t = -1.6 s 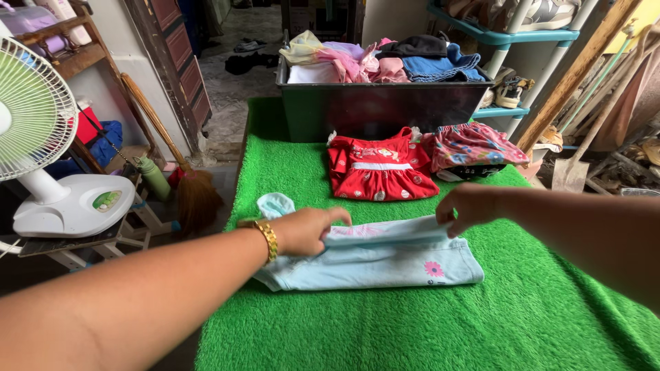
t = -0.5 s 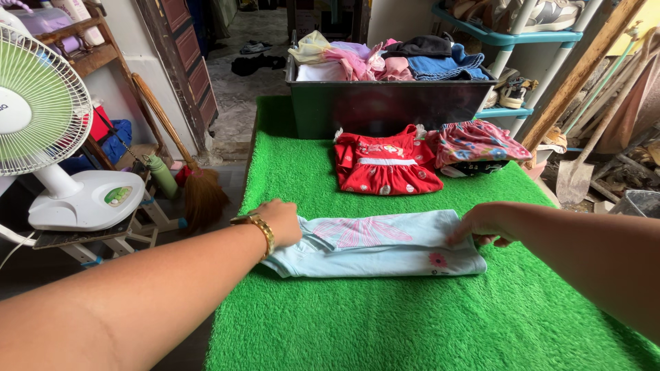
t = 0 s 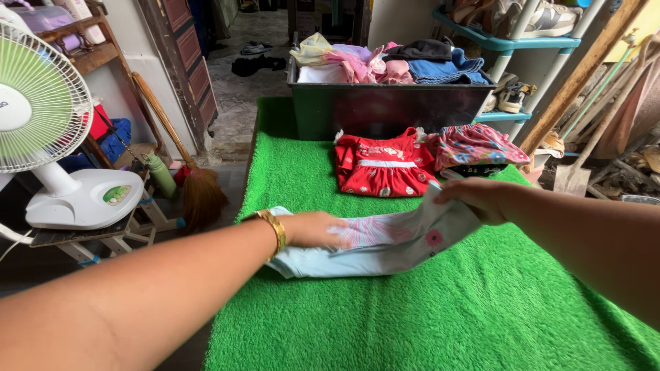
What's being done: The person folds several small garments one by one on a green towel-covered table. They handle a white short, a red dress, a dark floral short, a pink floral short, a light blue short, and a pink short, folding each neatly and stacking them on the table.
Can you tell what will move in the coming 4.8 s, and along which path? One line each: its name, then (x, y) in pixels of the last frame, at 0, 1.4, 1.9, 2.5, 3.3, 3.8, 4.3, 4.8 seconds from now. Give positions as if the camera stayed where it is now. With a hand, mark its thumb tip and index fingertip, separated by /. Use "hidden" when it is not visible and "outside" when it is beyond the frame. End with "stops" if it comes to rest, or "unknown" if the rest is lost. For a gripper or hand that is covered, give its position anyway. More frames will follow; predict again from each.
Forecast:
light blue printed shirt: (371, 243) (313, 249) (316, 246) (314, 225) (322, 148) (316, 155) stops
pink shorts: (397, 72) (397, 72) (397, 72) (397, 72) (397, 72) (397, 72) (397, 72) (377, 70)
left hand: (351, 248)/(349, 228) (322, 275)/(320, 218) (319, 274)/(317, 222) (302, 174)/(316, 230) (314, 159)/(322, 143) (310, 168)/(295, 144) (326, 176)/(319, 161) (329, 149)/(323, 135)
right hand: (436, 199)/(434, 199) (338, 274)/(321, 224) (334, 248)/(342, 206) (329, 210)/(322, 201) (355, 162)/(348, 139) (341, 171)/(341, 152) (380, 105)/(387, 86) (398, 75)/(381, 69)

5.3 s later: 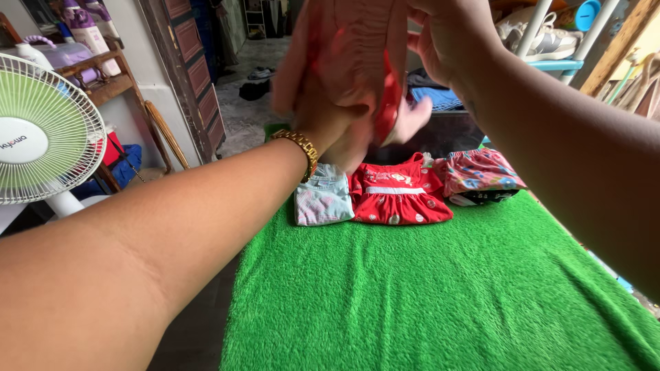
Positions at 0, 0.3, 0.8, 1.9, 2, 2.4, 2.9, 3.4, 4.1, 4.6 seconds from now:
pink shorts: (349, 72) (356, 170) (378, 288) (389, 188) (383, 175) (391, 182) (398, 180) (395, 195) (377, 192) (422, 231)
left hand: (367, 107)/(313, 57) (333, 129)/(333, 118) (305, 233)/(314, 214) (346, 155)/(327, 148) (348, 130)/(337, 121) (340, 125)/(355, 97) (335, 136)/(355, 113) (345, 166)/(366, 152) (359, 166)/(381, 134) (365, 182)/(391, 156)
right hand: (410, 13)/outside (429, 61)/(427, 56) (431, 217)/(426, 216) (438, 143)/(443, 126) (442, 125)/(447, 95) (448, 106)/(454, 92) (437, 124)/(443, 104) (403, 131)/(409, 122) (383, 161)/(375, 106) (414, 210)/(399, 191)

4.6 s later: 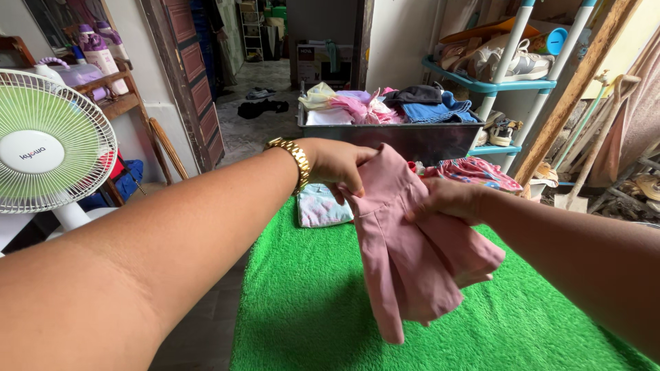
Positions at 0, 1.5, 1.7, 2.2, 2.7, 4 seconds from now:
pink shorts: (415, 237) (375, 273) (377, 273) (405, 276) (410, 284) (407, 286)
left hand: (360, 194)/(384, 170) (313, 290)/(310, 256) (321, 263)/(323, 247) (372, 197)/(374, 201) (400, 276)/(390, 234) (384, 250)/(381, 251)
right hand: (407, 219)/(392, 202) (346, 317)/(351, 251) (346, 266)/(350, 239) (387, 200)/(375, 217) (426, 259)/(423, 245) (403, 251)/(410, 247)

